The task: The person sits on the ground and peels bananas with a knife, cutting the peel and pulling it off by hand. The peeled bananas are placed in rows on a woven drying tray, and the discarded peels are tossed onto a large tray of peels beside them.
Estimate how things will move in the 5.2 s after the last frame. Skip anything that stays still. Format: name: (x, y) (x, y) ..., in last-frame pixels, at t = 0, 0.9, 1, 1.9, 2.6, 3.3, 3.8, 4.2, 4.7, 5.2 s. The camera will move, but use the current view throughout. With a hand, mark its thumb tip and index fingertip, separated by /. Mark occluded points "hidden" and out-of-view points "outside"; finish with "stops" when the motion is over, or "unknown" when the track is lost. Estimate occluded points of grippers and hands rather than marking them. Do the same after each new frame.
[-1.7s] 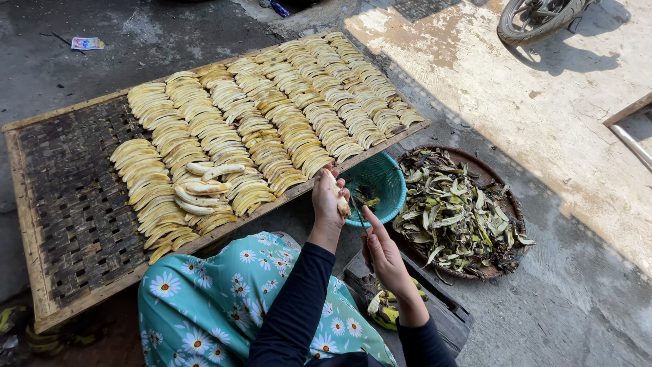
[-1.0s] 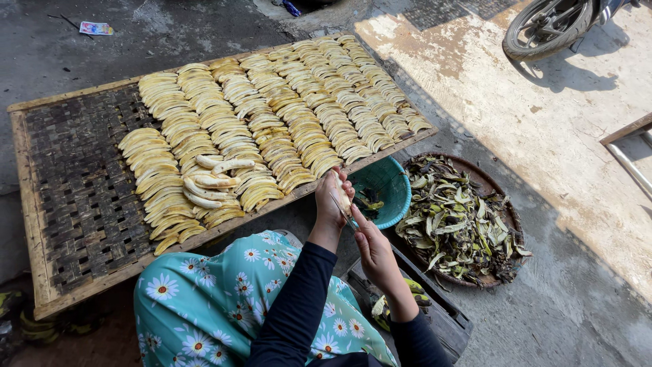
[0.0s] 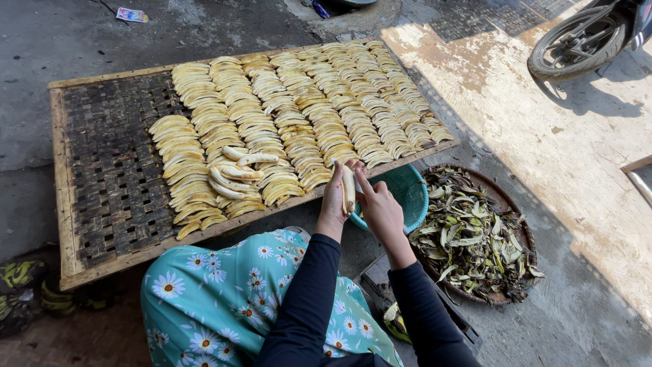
kitchen knife: hidden (473, 318) (461, 339) (461, 284) (464, 332) (427, 354) (467, 271) (459, 234) (462, 209) (489, 231)
peeled banana: (348, 190) (257, 164) stops
single banana: hidden hidden hidden hidden hidden (412, 327) (453, 260) (445, 230) (453, 224) (425, 195)
bunch of green bananas: (395, 318) (395, 318) (395, 318) (416, 306) (414, 298) (410, 293) stops
left hand: (337, 162)/(352, 159) (389, 209)/(381, 187) (405, 285)/(403, 256) (418, 280)/(411, 268) (409, 267)/(403, 260) (408, 264)/(402, 256) (451, 245)/(456, 253) (447, 233)/(439, 216) (450, 224)/(456, 211) (425, 192)/(424, 179)
right hand: (362, 197)/(358, 171) (451, 322)/(463, 323) (443, 339)/(450, 339) (448, 296)/(459, 298) (439, 336)/(443, 340) (407, 312)/(413, 311) (445, 281)/(463, 266) (461, 254)/(481, 230) (462, 233)/(472, 223) (499, 232)/(483, 235)

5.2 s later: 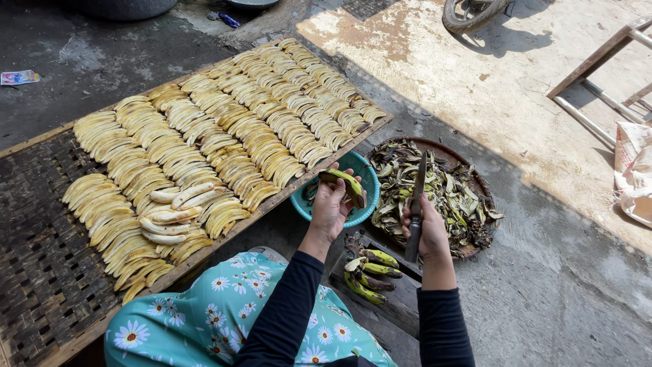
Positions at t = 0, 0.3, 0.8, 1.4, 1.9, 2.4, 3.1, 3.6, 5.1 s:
kitchen knife: (418, 198) (464, 173) (358, 198) (429, 158) (406, 203) (357, 202) (444, 160) (369, 164) (398, 177)
single banana: (344, 183) (340, 182) (348, 182) (378, 227) (361, 188) (360, 190) (349, 184) (359, 174) (366, 195)
left hand: (342, 181)/(339, 167) (341, 177)/(350, 180) (349, 179)/(353, 179) (369, 237)/(392, 208) (365, 185)/(360, 176) (364, 191)/(358, 182) (341, 178)/(347, 173) (367, 186)/(363, 172) (363, 190)/(367, 183)
right hand: (426, 196)/(414, 203) (455, 173)/(461, 174) (369, 211)/(366, 180) (433, 165)/(428, 149) (404, 193)/(407, 165) (373, 222)/(369, 191) (440, 167)/(449, 158) (370, 179)/(370, 172) (390, 184)/(386, 189)

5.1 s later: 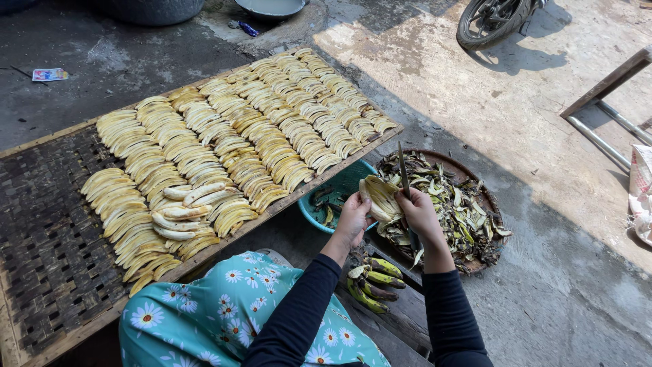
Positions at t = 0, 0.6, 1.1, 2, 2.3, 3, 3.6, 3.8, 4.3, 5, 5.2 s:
kitchen knife: (405, 186) (441, 159) (397, 179) (410, 141) (451, 156) (394, 168) hidden hidden hidden hidden (395, 199)
single banana: (373, 202) (375, 199) (372, 192) (376, 192) (372, 193) (367, 187) (370, 197) (372, 193) (362, 186) (352, 196) (337, 195)
left hand: (370, 197)/(374, 190) (375, 196)/(374, 183) (372, 193)/(368, 178) (369, 190)/(376, 183) (365, 190)/(372, 184) (357, 184)/(368, 177) (363, 191)/(370, 188) (358, 187)/(372, 186) (369, 185)/(367, 174) (340, 176)/(345, 168) (325, 175)/(335, 171)
right hand: (397, 193)/(393, 197) (429, 175)/(440, 167) (385, 195)/(385, 194) (399, 155)/(401, 157) (437, 166)/(438, 157) (382, 184)/(381, 185) (441, 176)/(438, 175) (443, 186)/(443, 184) (443, 195)/(443, 183) (433, 176)/(441, 167) (401, 204)/(391, 187)

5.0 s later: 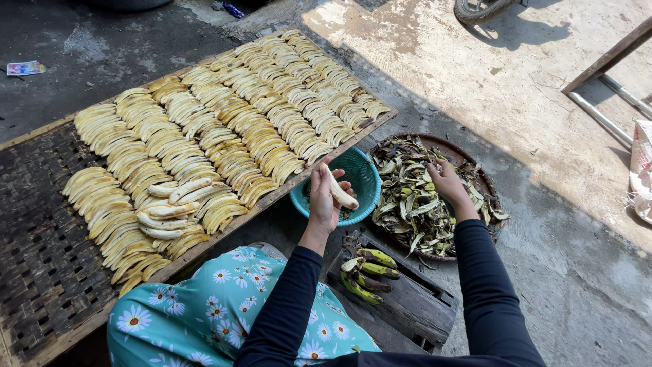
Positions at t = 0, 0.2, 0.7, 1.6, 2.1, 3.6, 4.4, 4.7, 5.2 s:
kitchen knife: hidden (382, 192) (320, 227) hidden hidden (393, 260) (435, 229) (403, 224) (350, 205)
single banana: (338, 190) (322, 190) (305, 195) (310, 199) (298, 200) (182, 196) stops
single banana: hidden hidden hidden hidden hidden (378, 267) (404, 242) (390, 233) (347, 198)
bunch of green bananas: (368, 273) (368, 273) (368, 273) (368, 273) (368, 273) (354, 285) (354, 297) stops
left hand: (323, 170)/(329, 161) (308, 169)/(318, 165) (287, 176)/(303, 168) (291, 182)/(305, 177) (277, 184)/(289, 174) (359, 273)/(356, 258) (398, 295)/(401, 228) (381, 239)/(385, 217) (348, 207)/(348, 186)
right hand: (425, 165)/(433, 155) (388, 198)/(378, 180) (330, 242)/(320, 218) (310, 224)/(307, 197) (301, 216)/(299, 188) (380, 280)/(384, 274) (411, 242)/(415, 232) (383, 239)/(389, 223) (353, 220)/(368, 192)

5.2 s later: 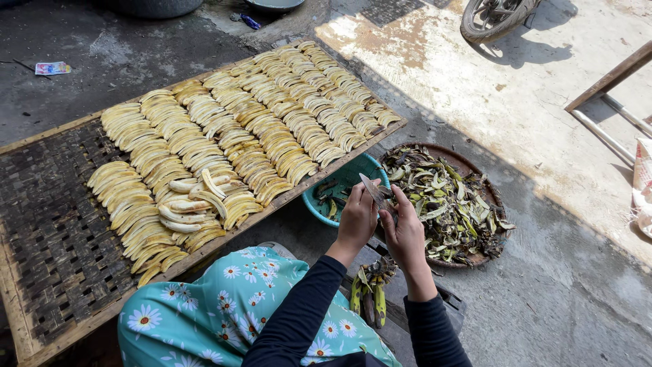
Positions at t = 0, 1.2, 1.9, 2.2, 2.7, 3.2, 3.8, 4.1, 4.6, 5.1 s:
kitchen knife: (379, 198) (403, 198) (476, 164) (391, 175) (357, 193) (427, 150) (439, 163) (373, 201) (368, 210) (367, 205)
single banana: (376, 191) (371, 186) (339, 183) (340, 180) (339, 179) (363, 184) (362, 181) (364, 177) (356, 181) (357, 179)
left hand: (376, 199)/(377, 180) (375, 194)/(379, 174) (342, 177)/(339, 176) (348, 173)/(336, 174) (352, 177)/(339, 169) (359, 179)/(369, 172) (359, 176)/(365, 170) (363, 177)/(368, 169) (357, 184)/(356, 167) (359, 184)/(358, 166)
right hand: (382, 211)/(396, 186) (416, 188)/(395, 197) (471, 166)/(485, 163) (393, 192)/(392, 167) (367, 207)/(365, 184) (430, 163)/(438, 147) (441, 175)/(465, 158) (384, 215)/(385, 182) (379, 225)/(372, 196) (382, 221)/(373, 197)

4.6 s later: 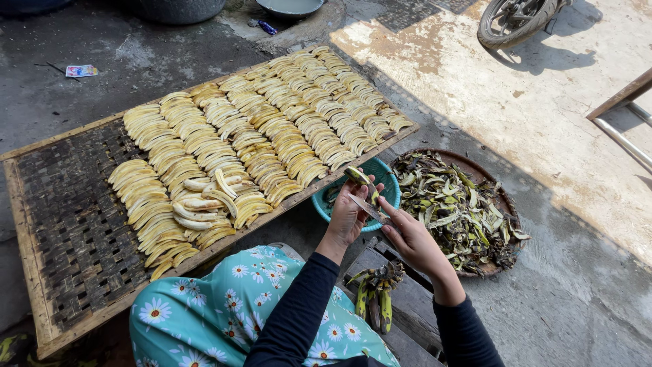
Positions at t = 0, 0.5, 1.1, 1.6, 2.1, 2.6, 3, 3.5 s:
kitchen knife: (374, 212) (373, 208) (466, 148) (390, 205) (391, 195) (459, 156) (390, 178) (399, 171)
single banana: (363, 183) (364, 182) (383, 203) (376, 201) (379, 209) (380, 192) (373, 189) (373, 187)
left hand: (364, 187)/(363, 170) (366, 186)/(366, 168) (377, 197)/(392, 186) (373, 190)/(388, 195) (378, 195)/(391, 201) (382, 189)/(386, 183) (370, 189)/(373, 186) (366, 185)/(374, 180)
right hand: (384, 228)/(378, 198) (388, 224)/(380, 200) (467, 158)/(478, 142) (404, 215)/(395, 183) (406, 209)/(396, 188) (456, 168)/(473, 155) (381, 183)/(381, 180) (388, 176)/(381, 186)

